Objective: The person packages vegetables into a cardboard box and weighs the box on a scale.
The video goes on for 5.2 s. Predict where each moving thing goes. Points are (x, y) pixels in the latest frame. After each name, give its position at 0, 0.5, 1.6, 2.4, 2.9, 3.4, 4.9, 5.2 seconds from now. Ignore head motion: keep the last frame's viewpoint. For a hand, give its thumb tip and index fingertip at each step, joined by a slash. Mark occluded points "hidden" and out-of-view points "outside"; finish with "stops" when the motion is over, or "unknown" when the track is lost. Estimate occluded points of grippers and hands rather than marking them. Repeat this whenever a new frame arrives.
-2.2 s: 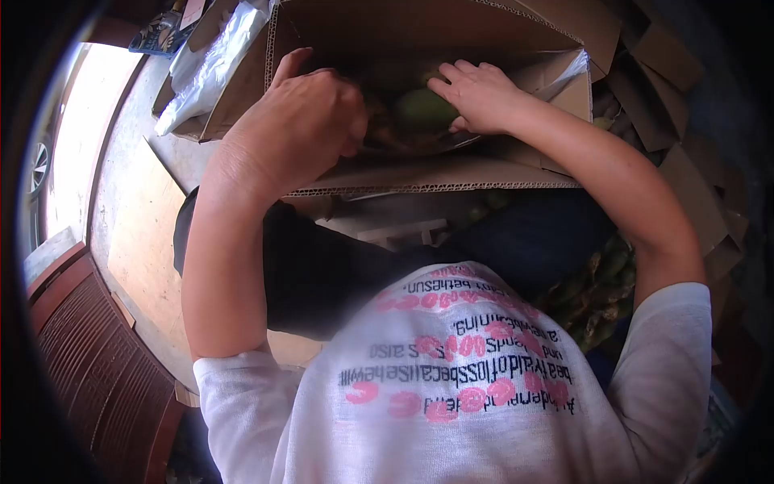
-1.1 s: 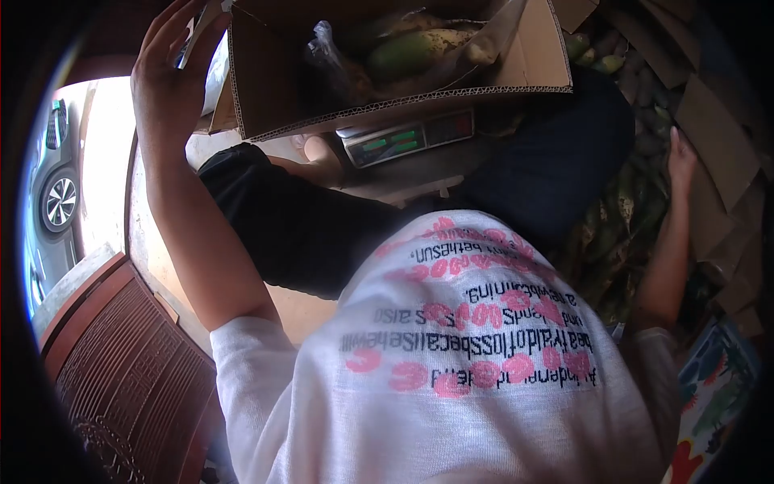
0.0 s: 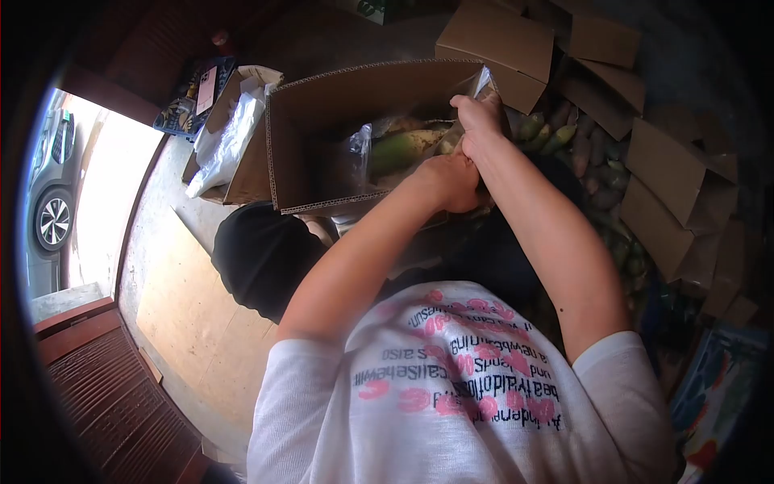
clear plastic bag of vegetables: (405, 150) (410, 150) (397, 153) (398, 152) (393, 164) (397, 175) (396, 171) (399, 164)
left hand: (488, 194)/(474, 170) (481, 189)/(481, 177) (331, 121)/(332, 124) (308, 103)/(324, 107) (378, 107)/(385, 107) (398, 127)/(401, 119) (355, 145)/(362, 144) (351, 126)/(355, 116)
right hand: (450, 98)/(479, 86) (449, 88)/(458, 79) (462, 77)/(448, 86) (465, 96)/(450, 79) (404, 116)/(385, 99) (396, 145)/(351, 110) (421, 128)/(418, 126) (420, 107)/(414, 107)

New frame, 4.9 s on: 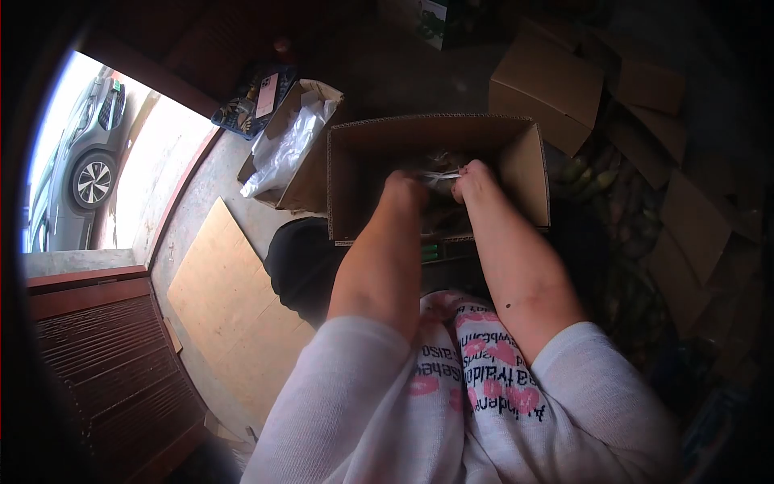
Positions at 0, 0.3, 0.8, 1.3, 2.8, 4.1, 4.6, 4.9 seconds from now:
open brown cardboard box: (438, 178) (438, 178) (438, 178) (438, 178) (363, 138) (222, 310) (223, 342) (236, 357)
clear plastic bag of vegetables: (441, 200) (445, 196) (441, 201) (444, 201) (356, 142) (245, 319) (241, 346) (248, 359)
left hand: (406, 174)/(413, 174) (405, 159)/(409, 150) (432, 160)/(437, 153) (423, 175)/(418, 168) (248, 182)/(249, 179) (192, 366)/(194, 377) (189, 386)/(194, 391) (205, 395)/(206, 405)
right hand: (469, 166)/(466, 164) (469, 150)/(464, 150) (446, 166)/(434, 158) (455, 163)/(456, 160) (476, 55)/(484, 43) (225, 283)/(233, 280) (233, 318)/(239, 317) (243, 333)/(251, 329)

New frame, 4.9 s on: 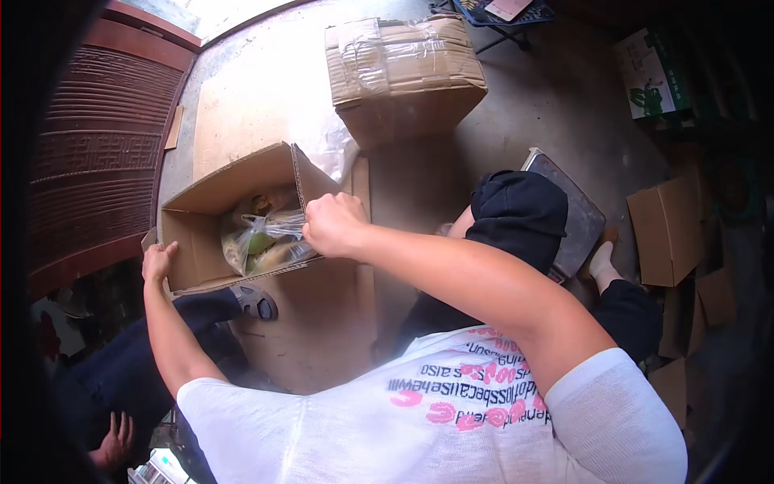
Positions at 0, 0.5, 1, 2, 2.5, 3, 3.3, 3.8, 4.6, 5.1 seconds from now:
open brown cardboard box: (248, 224) (319, 231) stops
worn taped cardboard box: (405, 75) (405, 67) (399, 65) (509, 80) (543, 87) (544, 91) (544, 91) (544, 91) (549, 85) (516, 72)
bundle of clear plastic bags: (329, 151) (329, 151) (304, 123) (506, 76) (561, 84) (525, 69) stops
empty brown cardboard box: (665, 230) (665, 230) (665, 230) (665, 230) (665, 230) (665, 232) (665, 222) (691, 207) (652, 80) (676, 102)
left hand: (174, 242)/(167, 253) (162, 140)/(135, 134) (318, 122)/(292, 137) (555, 110)/(561, 72) (543, 102)/(531, 95) (557, 90)/(557, 72) (560, 96)/(577, 76) (567, 116)/(571, 100) (524, 118)/(522, 111) (496, 111)/(485, 100)
right hand: (308, 227)/(318, 227) (341, 104)/(339, 97) (341, 111)/(337, 101) (572, 120)/(567, 104) (613, 127)/(609, 110) (682, 275)/(683, 292) (682, 259)/(680, 257) (693, 242)/(697, 239) (672, 111)/(681, 95) (671, 367)/(687, 364)

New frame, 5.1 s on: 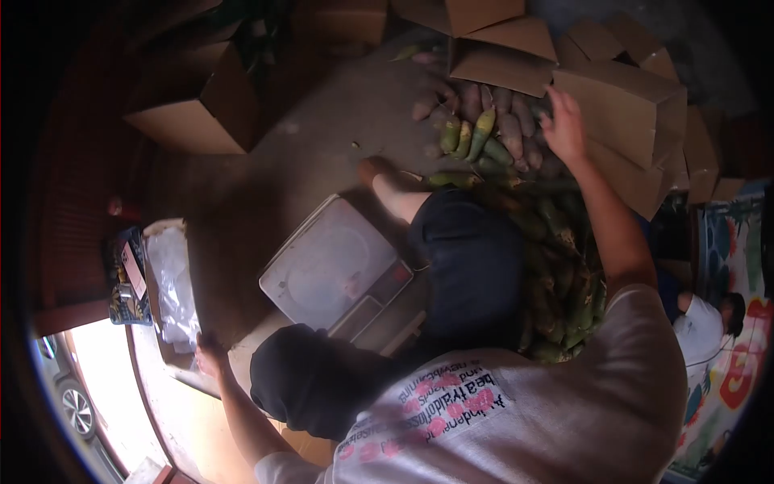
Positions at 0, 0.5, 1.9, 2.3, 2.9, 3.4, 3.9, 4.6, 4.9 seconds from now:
empty brown cardboard box: (619, 111) (622, 109) (167, 152) (177, 164) stops
empty brown cardboard box: (635, 181) (635, 181) (635, 181) (635, 181) (627, 171) (630, 154) (406, 82) (332, 61) (332, 61)
left hand: (211, 333)/(205, 336) (203, 324)/(170, 311) (187, 226)/(193, 224) (260, 229)/(243, 219) (282, 237)/(270, 221) (293, 241)/(278, 219) (271, 257)/(270, 258) (251, 227)/(237, 214) (235, 217)/(226, 208)
right hand: (547, 115)/(549, 86) (644, 123)/(653, 116) (198, 106)/(180, 120) (394, 123)/(371, 110) (652, 182)/(658, 197) (673, 182)/(675, 173) (501, 74)/(496, 50) (431, 29)/(425, 11) (463, 12)/(441, 1)

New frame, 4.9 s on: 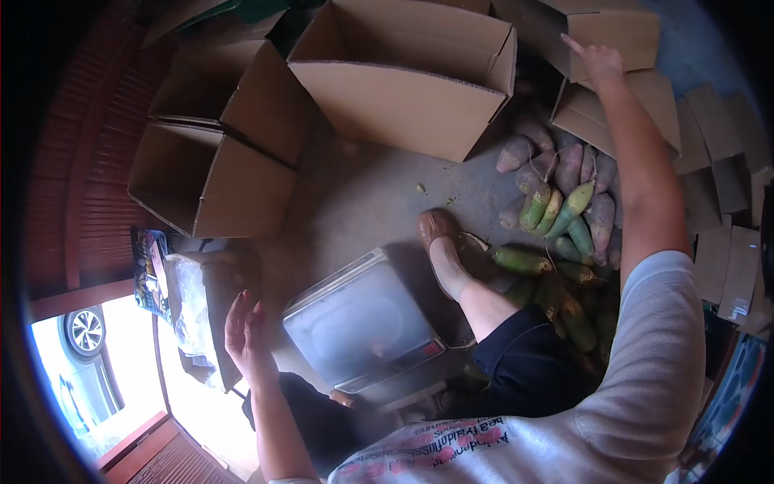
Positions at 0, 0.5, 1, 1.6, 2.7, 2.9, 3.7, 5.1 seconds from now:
empty brown cardboard box: (593, 39) (595, 52) (685, 93) (707, 340) (328, 391) (330, 387) (353, 390) (353, 390)
left hand: (249, 315)/(241, 296) (245, 354)/(240, 334) (280, 381)/(278, 362) (620, 449)/(638, 418) (263, 403)/(264, 387) (255, 404)/(259, 391) (170, 345)/(176, 342) (165, 355)/(139, 342)
right hand: (593, 57)/(565, 31) (679, 96)/(676, 91) unknown

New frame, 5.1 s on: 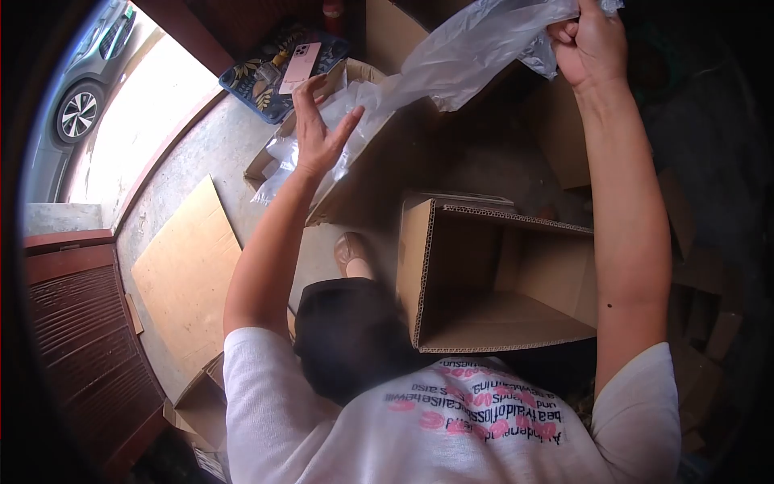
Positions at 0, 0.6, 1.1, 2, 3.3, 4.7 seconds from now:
clear plastic bag: (478, 48) (616, 82) (554, 184) (597, 202) (584, 319) (582, 305)
left hand: (367, 115)/(327, 76) (586, 60)/(562, 44) (673, 172)/(673, 135) (611, 162)/(602, 159) (516, 302)/(597, 273) (592, 282)/(588, 257)
right hand: outside (677, 94)/(681, 98) (557, 171)/(563, 155) (614, 185)/(614, 178) (635, 293)/(651, 267) (645, 278)/(641, 277)

